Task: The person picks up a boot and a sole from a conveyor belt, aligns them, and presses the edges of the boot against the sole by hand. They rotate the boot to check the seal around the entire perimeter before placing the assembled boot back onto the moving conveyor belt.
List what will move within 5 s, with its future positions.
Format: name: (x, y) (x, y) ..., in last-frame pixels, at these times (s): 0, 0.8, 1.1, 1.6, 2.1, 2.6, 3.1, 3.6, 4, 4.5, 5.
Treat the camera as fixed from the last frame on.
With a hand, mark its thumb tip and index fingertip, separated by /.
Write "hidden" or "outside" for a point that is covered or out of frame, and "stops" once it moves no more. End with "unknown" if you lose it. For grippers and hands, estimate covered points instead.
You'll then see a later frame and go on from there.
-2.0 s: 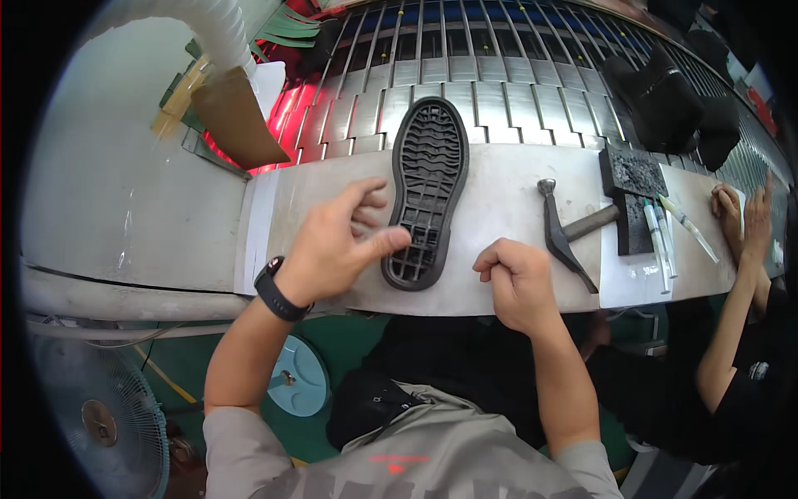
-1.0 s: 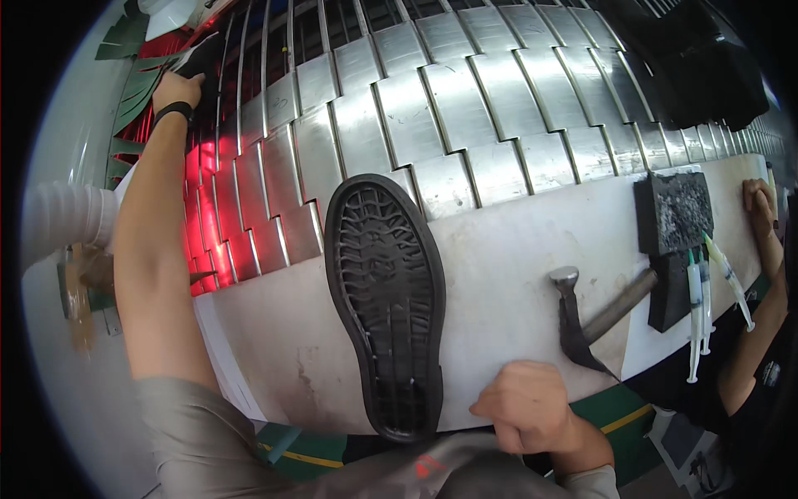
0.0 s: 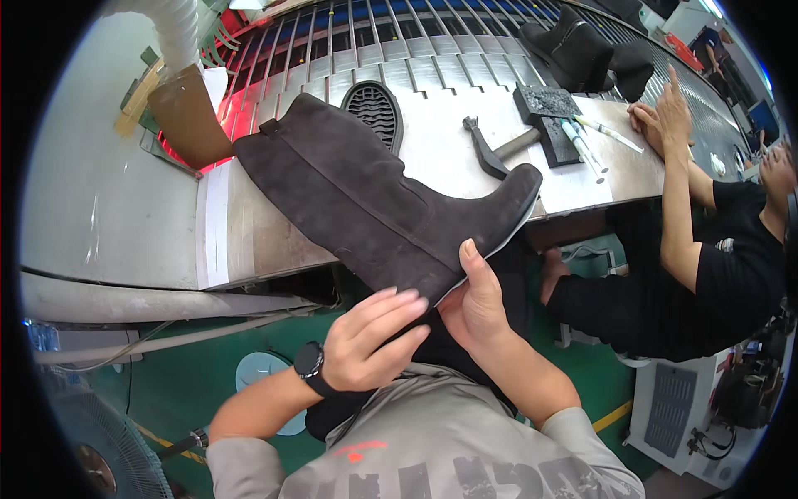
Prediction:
black rubber sole: (373, 122) (373, 122) (373, 122) (357, 154) (365, 251) (362, 264) (368, 246) (359, 237) (361, 241) stops
tall dark suede boot: (387, 212) (389, 212) (522, 336) (503, 296) (479, 294) (474, 285) (468, 316) (416, 312) (365, 273) stops
left hand: (411, 336)/(424, 323) (358, 222)/(376, 107) (602, 445)/(666, 384) (361, 85)/(339, 68) (312, 172)/(350, 167) (262, 206)/(341, 204) (288, 166)/(371, 163) (293, 194)/(403, 194) (294, 197)/(409, 202) (297, 200)/(410, 204) (313, 194)/(415, 201)
right hand: (469, 233)/(436, 222) (473, 226)/(413, 220) (504, 280)/(448, 274) (551, 267)/(464, 279) (480, 282)/(459, 284) (486, 278)/(456, 280) (473, 298)/(441, 290) (451, 304)/(411, 299) (451, 302)/(410, 297) (454, 303)/(409, 298) (449, 294)/(409, 292)

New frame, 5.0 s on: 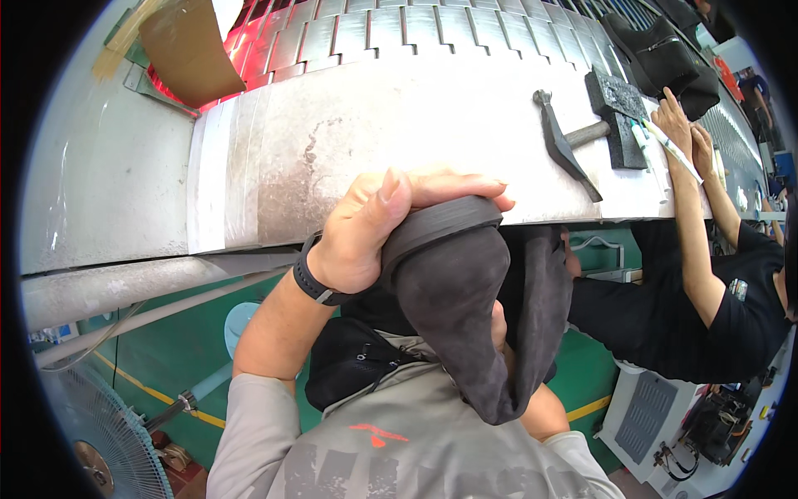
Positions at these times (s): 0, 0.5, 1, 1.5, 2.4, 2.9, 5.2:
black rubber sole: (424, 228) (445, 214) (452, 212) (502, 201) (489, 221) (524, 190) (579, 82)
tall dark suede boot: (474, 322) (487, 308) (492, 306) (494, 318) (527, 309) (528, 307) (485, 115)
left hand: (372, 161)/(499, 188) (438, 134)/(514, 161) (460, 129)/(522, 161) (523, 173)/(530, 162) (483, 239)/(516, 178) (493, 238)/(529, 182) (509, 127)/(450, 2)
right hand: (485, 282)/(438, 271) (482, 269)/(458, 264) (485, 274)/(434, 288) (494, 260)/(459, 254) (545, 243)/(457, 269) (523, 267)/(454, 288) outside

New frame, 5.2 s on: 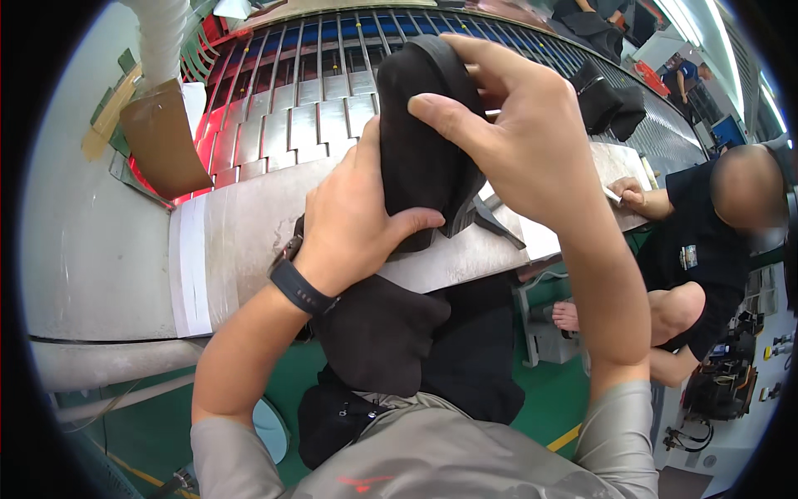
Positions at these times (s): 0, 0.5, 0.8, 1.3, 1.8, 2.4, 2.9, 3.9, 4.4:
black rubber sole: (474, 168) (468, 157) (451, 165) (422, 135) (410, 143) (406, 141) (419, 146) (423, 139) (440, 171)
tall dark suede boot: (405, 212) (398, 206) (392, 207) (370, 224) (367, 224) (365, 221) (373, 213) (369, 217) (372, 235)
left hand: (429, 212)/(373, 114) (430, 213)/(366, 114) (422, 205)/(360, 113) (403, 172)/(359, 108) (393, 169)/(358, 109) (389, 168)/(352, 108) (397, 177)/(353, 108) (408, 196)/(343, 112) (414, 205)/(346, 120)
right hand: (453, 89)/(461, 46) (431, 95)/(420, 51) (427, 95)/(441, 75) (413, 164)/(423, 114) (402, 169)/(412, 125) (408, 170)/(417, 144) (400, 112)/(444, 113) (382, 56)/(420, 94) (356, 73)/(403, 42)

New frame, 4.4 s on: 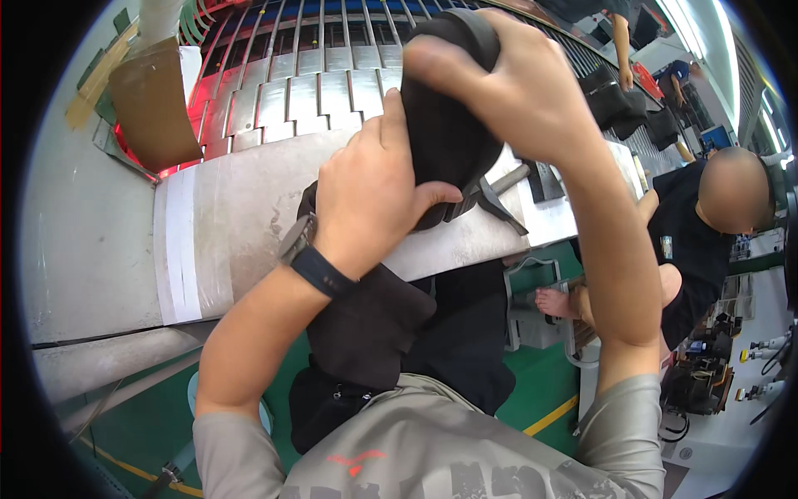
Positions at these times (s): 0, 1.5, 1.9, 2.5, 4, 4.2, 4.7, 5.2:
black rubber sole: (486, 156) (455, 181) (444, 179) (401, 163) (471, 158) (484, 160) (585, 235) (556, 361)
tall dark suede boot: (411, 212) (364, 187) (351, 186) (329, 197) (399, 177) (415, 175) (506, 254) (493, 387)
right hand: (428, 47)/(468, 26) (481, 190)/(434, 174) (458, 209)/(426, 187) (397, 237)/(426, 180) (500, 51)/(463, 41) (528, 56)/(488, 48) (627, 254)/(556, 119) (619, 372)/(565, 329)

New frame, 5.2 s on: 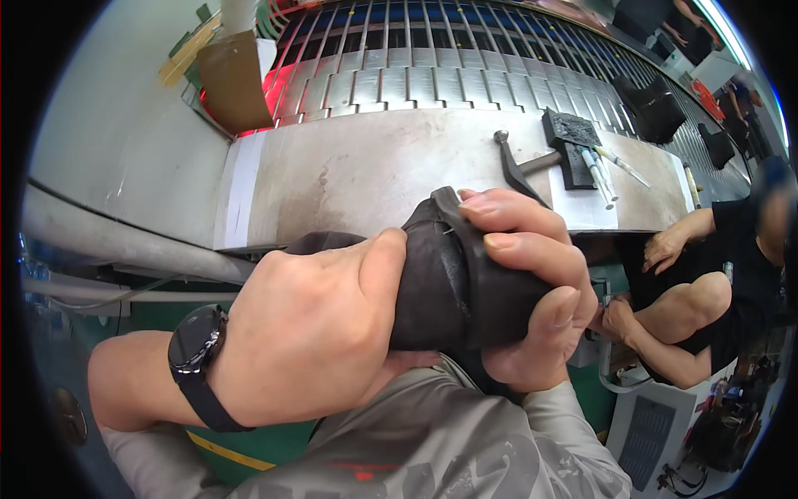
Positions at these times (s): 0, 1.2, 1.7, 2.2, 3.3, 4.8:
black rubber sole: (493, 281) (435, 192) (433, 200) (427, 193) (432, 190) (447, 186)
tall dark suede boot: (411, 287) (362, 184) (368, 186) (370, 181) (373, 183) (380, 188)
left hand: (416, 359)/(406, 233) (366, 254)/(372, 204) (414, 274)/(385, 194) (408, 253)/(385, 198) (415, 265)/(389, 206) (406, 190)/(404, 149)
right hand: (566, 301)/(489, 229) (397, 274)/(441, 204) (462, 235)/(430, 188) (449, 224)/(412, 206) (443, 200)/(430, 161) (439, 165)/(462, 202)

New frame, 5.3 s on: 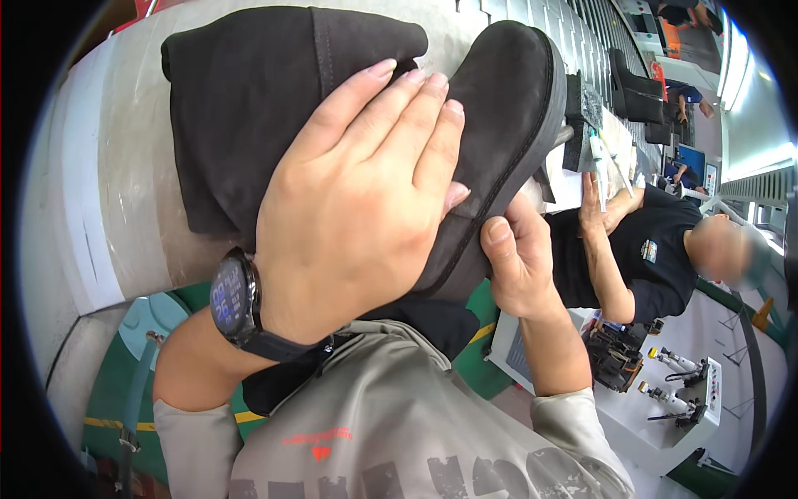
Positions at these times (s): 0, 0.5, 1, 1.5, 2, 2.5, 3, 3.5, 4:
black rubber sole: (511, 181) (518, 179) (490, 162) (424, 164) (456, 183) (483, 185) (490, 199) (501, 201) (499, 212)
tall dark suede boot: (368, 150) (391, 137) (363, 137) (322, 101) (368, 157) (378, 169) (393, 173) (402, 180) (404, 171)
left hand: (440, 182)/(451, 105) (466, 217)/(461, 97) (495, 173)/(478, 61) (308, 230)/(315, 168) (482, 10)/(391, 20) (470, 21)/(420, 27) (448, 30)/(441, 9) (477, 31)/(435, 24) (450, 27)/(456, 7)
right hand: (486, 218)/(465, 173) (518, 149)/(502, 155) outside (519, 21)/(471, 44) (574, 82)/(525, 57) (491, 23)/(468, 25) (493, 191)/(478, 221) (496, 198)/(490, 233) (517, 233)/(488, 262)

